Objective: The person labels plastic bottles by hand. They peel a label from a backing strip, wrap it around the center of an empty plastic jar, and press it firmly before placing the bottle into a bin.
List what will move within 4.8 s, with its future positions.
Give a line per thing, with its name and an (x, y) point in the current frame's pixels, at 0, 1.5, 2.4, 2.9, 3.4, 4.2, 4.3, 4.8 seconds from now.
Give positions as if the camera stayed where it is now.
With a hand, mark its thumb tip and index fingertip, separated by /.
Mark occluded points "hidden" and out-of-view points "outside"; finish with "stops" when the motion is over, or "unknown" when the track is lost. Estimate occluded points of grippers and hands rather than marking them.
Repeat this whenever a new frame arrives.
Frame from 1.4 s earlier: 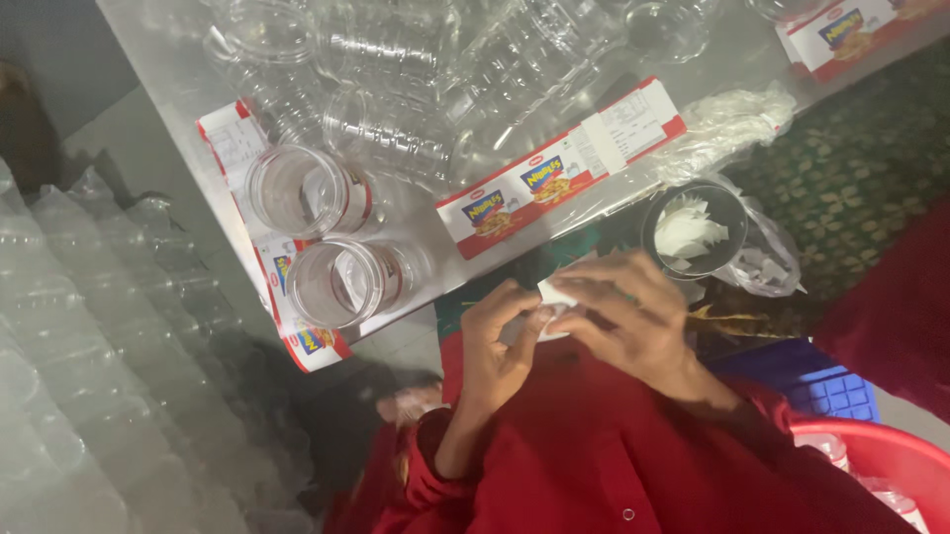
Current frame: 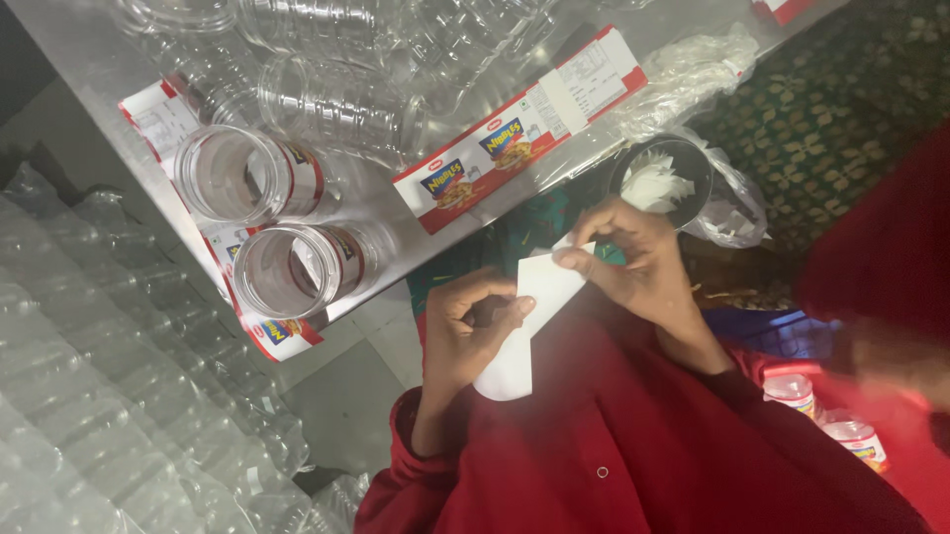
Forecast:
red and white printed label: (527, 314) (540, 313) (603, 233) (750, 219) (599, 322) (533, 329) (524, 311) (513, 208)
clear plastic jar: (457, 44) (457, 44) (457, 44) (567, 284) (538, 308) (523, 325) (533, 316) (522, 203)
white backing paper strip: (568, 245) (722, 186) hidden hidden hidden hidden hidden hidden
left hand: (531, 301)/(522, 301) (543, 304)/(536, 297) (547, 85)/outside (570, 320)/(526, 195) (509, 306)/(490, 297) (487, 348)/(481, 312) (486, 333)/(476, 296) (484, 260)/(465, 207)
right hand: (559, 259)/(575, 240) (732, 180)/(721, 187) (636, 231)/(637, 227) (778, 177)/(776, 177) (610, 298)/(608, 278) (572, 301)/(542, 270) (569, 313)/(539, 259) (565, 287)/(570, 260)

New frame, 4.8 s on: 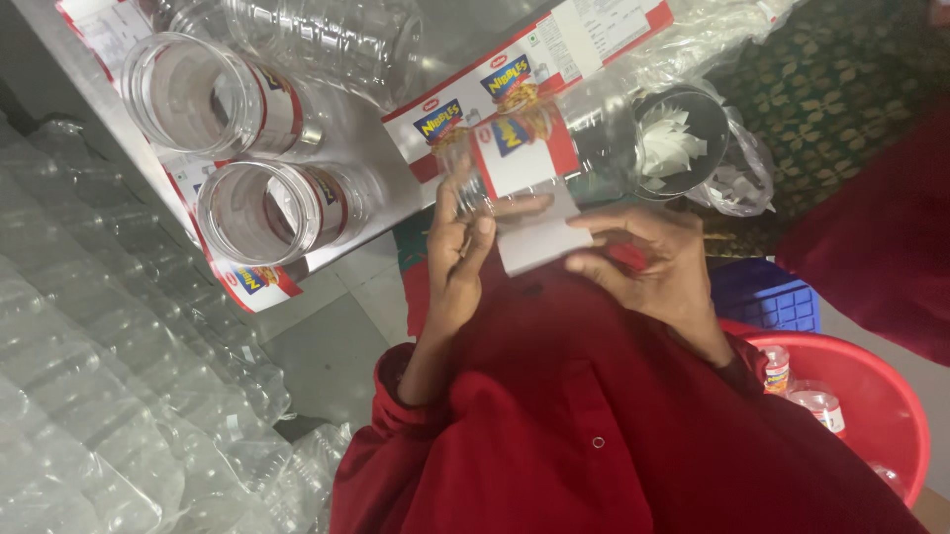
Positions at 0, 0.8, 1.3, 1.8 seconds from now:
red and white printed label: (524, 160) (561, 188) (542, 238) (518, 243)
clear plastic jar: (537, 154) (550, 188) (479, 242) (472, 213)
left hand: (489, 216)/(470, 156) (535, 235)/(518, 180) (522, 272)/(506, 245) (326, 209)/(242, 199)
right hand: (573, 251)/(582, 222) (601, 176)/(637, 125) (520, 292)/(520, 156) (489, 273)/(508, 156)

